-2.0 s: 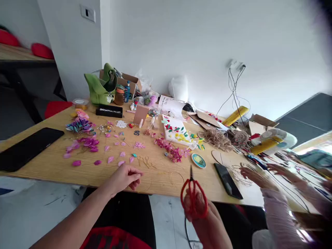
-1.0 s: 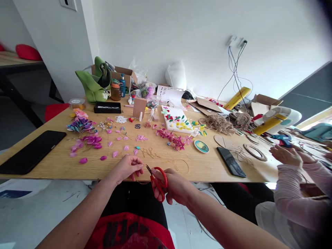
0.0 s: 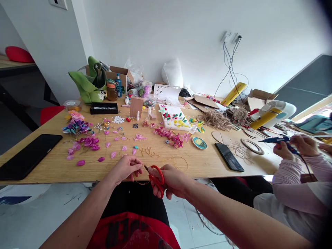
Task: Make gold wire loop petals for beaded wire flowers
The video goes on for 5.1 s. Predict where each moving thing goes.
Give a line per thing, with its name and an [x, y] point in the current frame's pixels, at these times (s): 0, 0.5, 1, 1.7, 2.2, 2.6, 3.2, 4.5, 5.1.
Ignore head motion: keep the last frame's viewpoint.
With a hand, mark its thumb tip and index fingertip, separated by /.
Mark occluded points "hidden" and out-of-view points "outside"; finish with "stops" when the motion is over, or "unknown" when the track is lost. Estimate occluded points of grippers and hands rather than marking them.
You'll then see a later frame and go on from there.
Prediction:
red-handled scissors: [156, 178] [155, 177] [155, 177] [155, 177] [154, 177] [161, 163] [170, 148] stops
thin gold wire piece: [142, 183] [142, 183] [142, 183] [141, 183] [141, 182] [148, 164] [155, 157] stops
left hand: [147, 166]/[142, 167] [148, 166]/[142, 167] [148, 167]/[142, 167] [148, 167]/[143, 167] [146, 166]/[142, 166] [151, 156]/[149, 157] [161, 148]/[158, 147] stops
right hand: [146, 166]/[153, 185] [145, 166]/[152, 184] [147, 168]/[152, 183] [147, 168]/[152, 183] [144, 168]/[151, 183] [150, 159]/[160, 171] [163, 144]/[169, 149] stops

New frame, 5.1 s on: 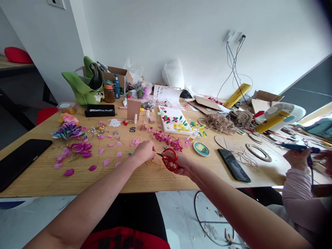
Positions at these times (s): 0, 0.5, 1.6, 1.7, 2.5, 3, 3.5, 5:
red-handled scissors: [169, 159] [190, 159] [220, 197] [220, 199] [188, 195] [167, 192] [160, 190] [140, 213]
curved gold wire piece: hidden hidden [197, 170] [197, 171] [188, 236] [147, 234] [136, 231] [116, 200]
left hand: [158, 153]/[156, 151] [158, 150]/[155, 148] [177, 173]/[175, 179] [178, 175]/[174, 181] [164, 204]/[162, 207] [143, 218]/[146, 210] [142, 208]/[140, 215] [129, 191]/[130, 196]
right hand: [162, 154]/[167, 161] [182, 149]/[185, 163] [211, 188]/[211, 195] [212, 191]/[211, 197] [177, 189]/[181, 193] [160, 190]/[167, 196] [152, 189]/[161, 194] [142, 192]/[129, 208]

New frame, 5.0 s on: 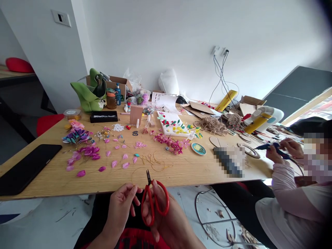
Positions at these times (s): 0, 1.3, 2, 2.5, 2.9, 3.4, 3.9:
red-handled scissors: [154, 199] [161, 209] [155, 206] [156, 201] [154, 192] [152, 187] [152, 184]
curved gold wire piece: [140, 181] [140, 180] [151, 179] [153, 171] [151, 162] [150, 160] [149, 160]
left hand: [140, 185]/[139, 192] [130, 188]/[128, 193] [143, 177]/[145, 183] [144, 172]/[147, 178] [146, 164]/[146, 170] [145, 160]/[145, 165] [146, 159]/[145, 165]
right hand: [155, 180]/[143, 197] [151, 191]/[151, 209] [149, 199]/[154, 211] [150, 189]/[154, 202] [145, 180]/[153, 190] [144, 175]/[152, 183] [145, 173]/[154, 179]

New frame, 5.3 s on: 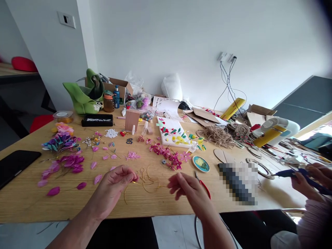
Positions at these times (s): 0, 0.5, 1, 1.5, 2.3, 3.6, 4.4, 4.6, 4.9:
curved gold wire piece: [136, 182] [142, 156] [137, 145] stops
left hand: [135, 174]/[135, 176] [134, 151]/[138, 144] [136, 141]/[136, 145] [138, 144]/[136, 150] [135, 143]/[133, 147] [133, 148]/[134, 150] [133, 146]/[135, 150] [134, 147]/[135, 150] [130, 138]/[133, 145]
right hand: [177, 171]/[171, 181] [142, 156]/[145, 158] [141, 145]/[140, 150] [138, 147]/[137, 151] [142, 143]/[139, 142] [140, 146]/[137, 145] [139, 147]/[136, 148] stops

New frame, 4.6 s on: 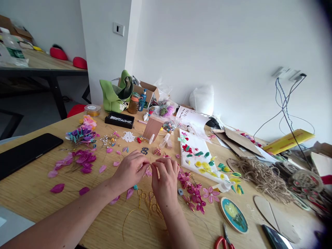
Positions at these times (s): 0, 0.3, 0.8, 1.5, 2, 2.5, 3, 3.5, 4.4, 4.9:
left hand: [149, 163]/[149, 167] [147, 152]/[149, 160] [153, 162]/[148, 166] [149, 162]/[145, 164] [149, 162]/[146, 165] [150, 164]/[146, 168] [150, 163]/[146, 168] [151, 162]/[148, 167] [149, 154]/[152, 166] [148, 154]/[153, 167]
right hand: [155, 164]/[152, 167] [157, 165]/[152, 166] [155, 165]/[152, 167] [170, 163]/[166, 157] [156, 165]/[154, 162] [153, 166]/[149, 167] [154, 166]/[149, 167] [155, 165]/[150, 167] [157, 165]/[151, 166] [158, 165]/[153, 167]

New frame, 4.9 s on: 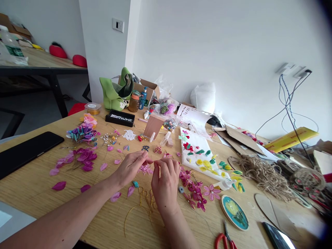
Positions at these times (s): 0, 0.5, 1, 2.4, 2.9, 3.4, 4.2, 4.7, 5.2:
curved gold wire piece: [152, 161] [153, 161] [156, 159] [154, 161] [151, 162] [153, 161] [153, 160] [152, 161] [160, 175]
left hand: [149, 152]/[153, 165] [154, 159]/[153, 168] [151, 161]/[150, 160] [153, 165]/[152, 161] [154, 164]/[150, 163] [155, 163]/[154, 167] [153, 163]/[153, 161] [152, 164]/[152, 161] [150, 163]/[151, 159]
right hand: [158, 164]/[153, 166] [158, 164]/[154, 165] [167, 158]/[161, 156] [154, 162]/[153, 167] [155, 164]/[150, 166] [158, 164]/[153, 169] [156, 162]/[151, 167] [153, 162]/[151, 167] [164, 172]/[161, 175]

